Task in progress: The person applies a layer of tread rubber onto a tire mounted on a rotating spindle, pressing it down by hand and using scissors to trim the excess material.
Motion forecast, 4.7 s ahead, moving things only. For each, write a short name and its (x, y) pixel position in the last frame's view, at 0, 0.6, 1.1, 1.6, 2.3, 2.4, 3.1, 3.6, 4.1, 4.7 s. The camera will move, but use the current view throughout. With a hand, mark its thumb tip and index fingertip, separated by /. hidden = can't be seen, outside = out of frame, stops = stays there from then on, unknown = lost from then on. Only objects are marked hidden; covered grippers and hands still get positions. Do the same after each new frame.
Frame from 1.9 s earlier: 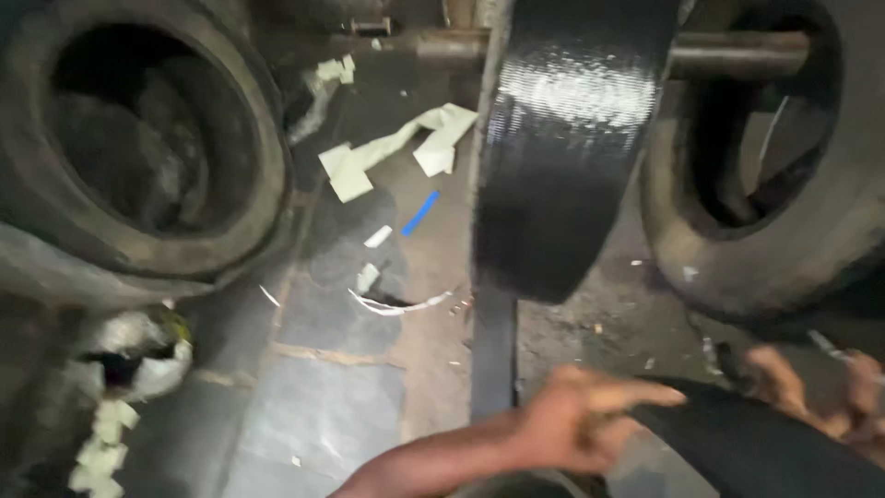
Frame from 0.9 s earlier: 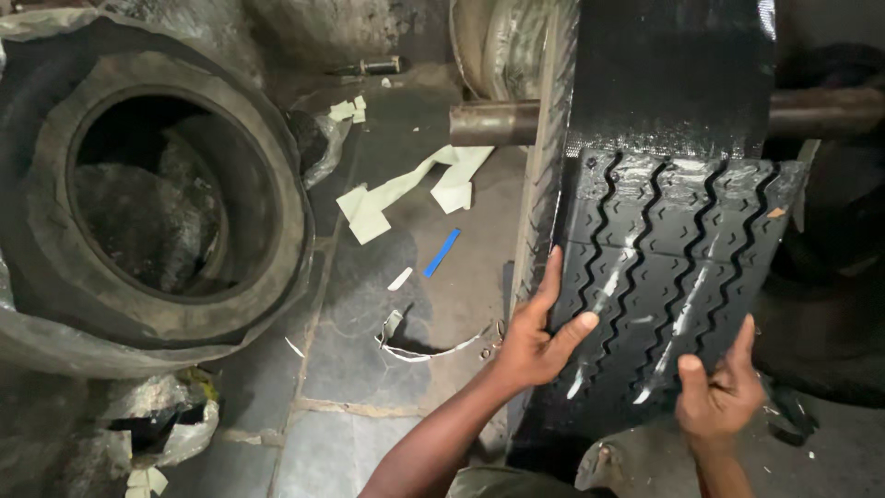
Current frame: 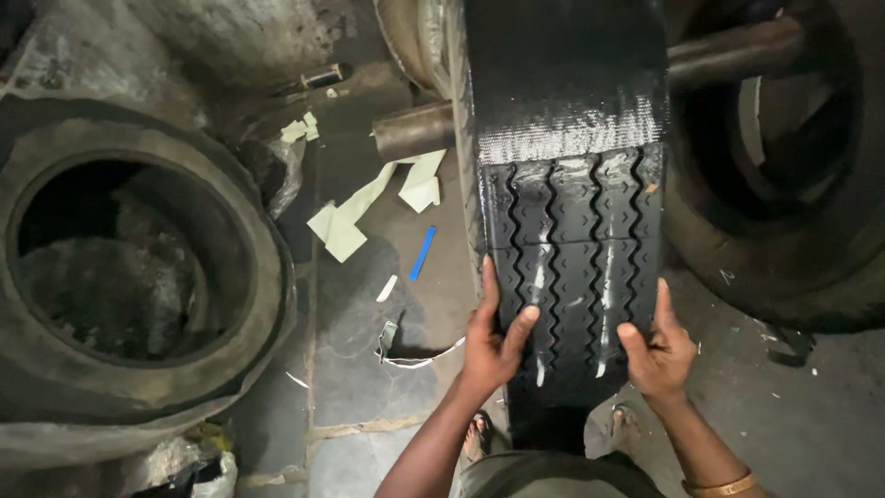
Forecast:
black rubber tread strip with zigzag grooves: (571, 270) (600, 270) (586, 269) (587, 264) (528, 274) (521, 268) (602, 301) (609, 290) (608, 191) (608, 237)
tire casing with glossy black coated surface: (567, 104) (567, 104) (567, 104) (567, 104) (567, 104) (567, 104) (567, 104) (597, 116) (490, 124) (507, 206)
left hand: (534, 311)/(490, 257) (554, 310)/(510, 253) (546, 308)/(501, 255) (555, 311)/(514, 254) (502, 298)/(462, 254) (488, 293)/(446, 251) (521, 344)/(475, 273) (532, 304)/(496, 235) (549, 239)/(500, 160) (495, 313)/(463, 271)
right hand: (628, 328)/(664, 290) (644, 327)/(683, 285) (666, 335)/(700, 306) (588, 287)/(612, 279) (540, 229)/(569, 235) (535, 231)/(552, 237) (775, 392)/(814, 270) (716, 292)/(710, 211) (672, 212)/(716, 106) (772, 255)/(759, 180)

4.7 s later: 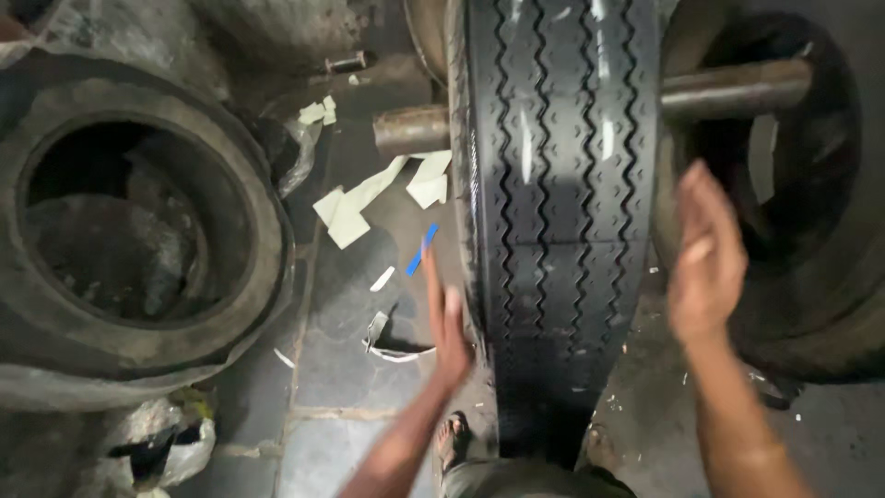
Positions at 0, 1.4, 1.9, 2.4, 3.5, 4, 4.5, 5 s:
black rubber tread strip with zigzag grooves: (560, 228) (593, 268) (567, 281) (593, 268) (546, 232) (564, 206) (545, 188) (539, 170)
tire casing with glossy black coated surface: (470, 194) (460, 211) (460, 211) (460, 211) (460, 211) (458, 199) (434, 172) (434, 99)
left hand: (456, 295)/(432, 256) (536, 482)/(527, 411) (497, 478)/(512, 434) (519, 410)/(494, 431) (489, 339)/(439, 289) (501, 368)/(456, 311) (505, 368)/(453, 306) (492, 239)/(437, 150)
right hand: (693, 246)/(692, 181) (675, 432)/(692, 402) (658, 453)/(676, 424) (616, 404)/(627, 388) (558, 344)/(587, 334) (508, 436)/(519, 414) (589, 351)/(645, 272) (616, 186)/(647, 103)

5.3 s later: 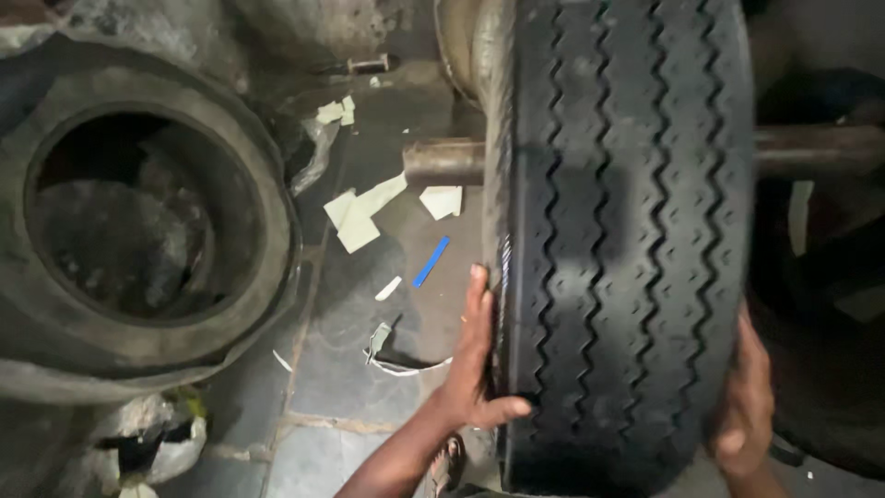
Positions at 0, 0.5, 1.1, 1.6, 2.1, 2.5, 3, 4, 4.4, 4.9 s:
black rubber tread strip with zigzag grooves: (625, 249) (623, 252) (620, 273) (621, 307) (640, 337) (654, 359) (684, 370) (680, 380) (672, 385) (543, 334)
tire casing with glossy black coated surface: (503, 221) (508, 229) (495, 290) (495, 290) (506, 247) (504, 242) (510, 245) (460, 218) stops
left hand: (533, 401)/(487, 278) (534, 284)/(497, 193) (556, 494)/(489, 415) (524, 489)/(515, 476) (525, 322)/(487, 264) (521, 334)/(488, 279) (528, 352)/(490, 298) outside/(579, 405) outside/(522, 432) (430, 401)/(428, 340)
right hand: (729, 411)/(743, 304) (704, 323)/(736, 249) (589, 462)/(637, 435) (644, 477)/(631, 453) outside/(702, 485) outside outside outside outside/(762, 468) outside/(620, 468)

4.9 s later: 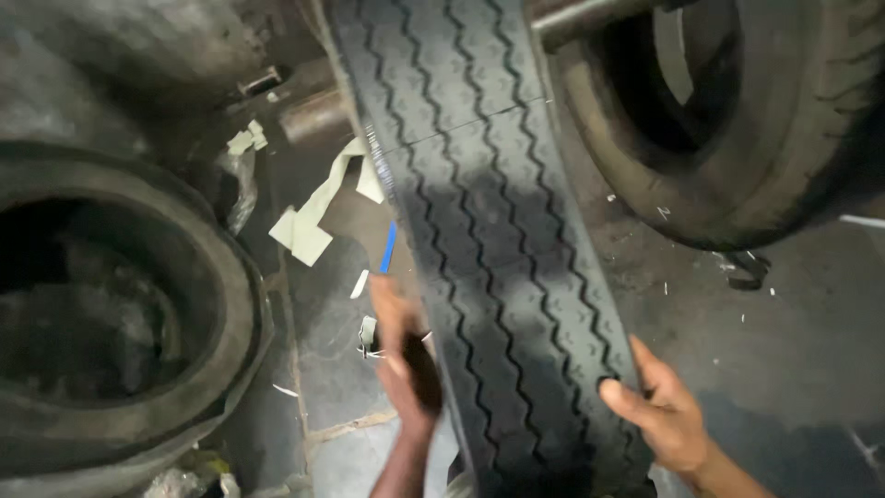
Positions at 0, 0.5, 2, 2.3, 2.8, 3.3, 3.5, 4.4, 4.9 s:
black rubber tread strip with zigzag grooves: (491, 242) (493, 249) (543, 227) (548, 226) (500, 219) (498, 214) (501, 209) (540, 172) (505, 176)
tire casing with glossy black coated surface: (371, 152) (371, 152) (371, 152) (371, 152) (371, 152) (371, 152) (371, 152) (371, 152) (402, 168)
left hand: (404, 333)/(391, 285) (409, 238)/(392, 211) (496, 342)/(479, 355) (494, 338)/(475, 353) (474, 344)/(464, 352) (475, 345)/(464, 350) (475, 344)/(465, 350) (493, 353)/(473, 357) (475, 341)/(412, 275)
right hand: (613, 388)/(598, 337) (586, 432)/(568, 343) (566, 335)/(569, 303) (561, 333)/(566, 304) (542, 333)/(555, 304) (541, 339)/(559, 316) (537, 341)/(565, 324) (466, 426)/(490, 393) (554, 328)/(597, 258)

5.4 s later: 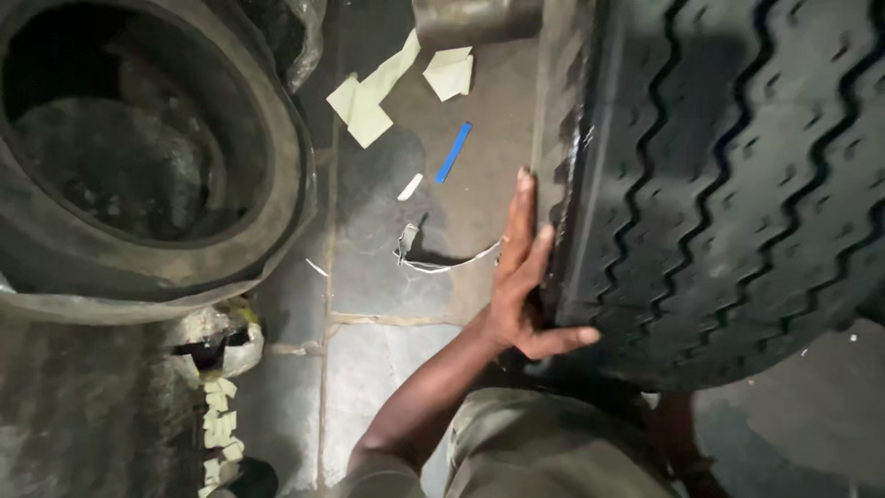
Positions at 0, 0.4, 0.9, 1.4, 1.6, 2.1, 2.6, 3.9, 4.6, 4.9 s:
black rubber tread strip with zigzag grooves: (719, 208) (747, 228) (772, 194) (792, 221) (787, 220) (680, 204) (642, 192) (690, 189) (687, 193) (716, 200)
tire casing with glossy black coated surface: (567, 138) (594, 177) (573, 201) (599, 145) (600, 211) stops
left hand: (590, 318)/(541, 213) (645, 203)/(602, 95) (579, 315)/(575, 232) (582, 229)/(571, 170) (589, 376)/(594, 349) (573, 362)/(581, 355) (554, 350)/(562, 330) (581, 333)/(584, 327) (574, 345)/(578, 335) (582, 337)/(582, 328)
right hand: (645, 372)/(669, 339) (646, 416)/(661, 414) (781, 393)/(809, 360) outside/(856, 274) (884, 320)/(835, 274) (704, 407)/(782, 328) (681, 381)/(762, 314) (679, 336)/(754, 288) (688, 367)/(762, 313) (684, 359)/(757, 316)

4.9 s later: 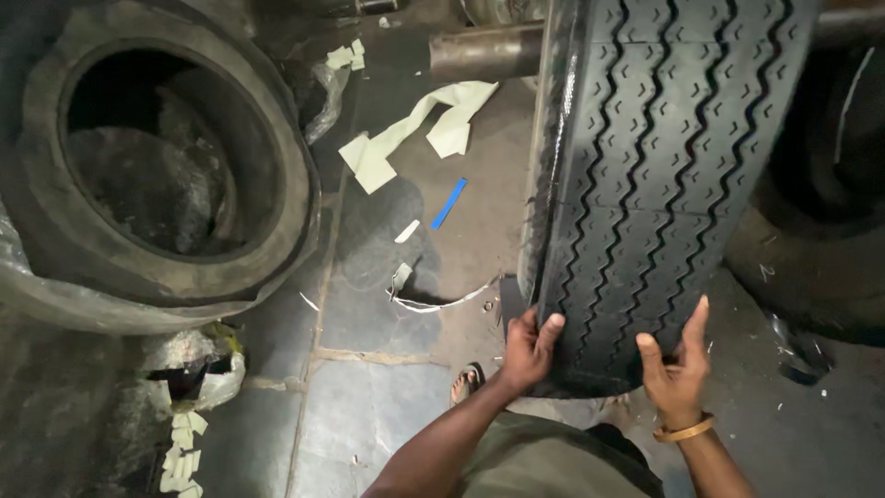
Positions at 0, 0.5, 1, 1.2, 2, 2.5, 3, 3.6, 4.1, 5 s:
black rubber tread strip with zigzag grooves: (657, 201) (646, 209) (613, 189) (607, 182) (673, 177) (648, 208) (666, 177) (677, 193) (701, 179) (685, 253)
tire casing with glossy black coated surface: (549, 152) (549, 152) (549, 152) (549, 152) (549, 152) (550, 161) (553, 140) (541, 206) (551, 80) (535, 184)
left hand: (558, 315)/(559, 314) (549, 315)/(548, 305) (542, 308)/(543, 307) (540, 311)/(540, 308) (544, 341)/(531, 331) (593, 303)/(583, 256) (573, 298)/(554, 235) (597, 120)/(567, 56) (568, 166)/(558, 110) (588, 462)/(576, 447)
right hand: (643, 334)/(699, 297) (626, 331)/(682, 300) (620, 324)/(675, 293) (618, 321)/(676, 289) (534, 377)/(574, 359) (798, 176)/(749, 226) (608, 385)/(636, 350) (666, 387)/(668, 377) (773, 259)/(764, 241) (683, 219)/(725, 144)

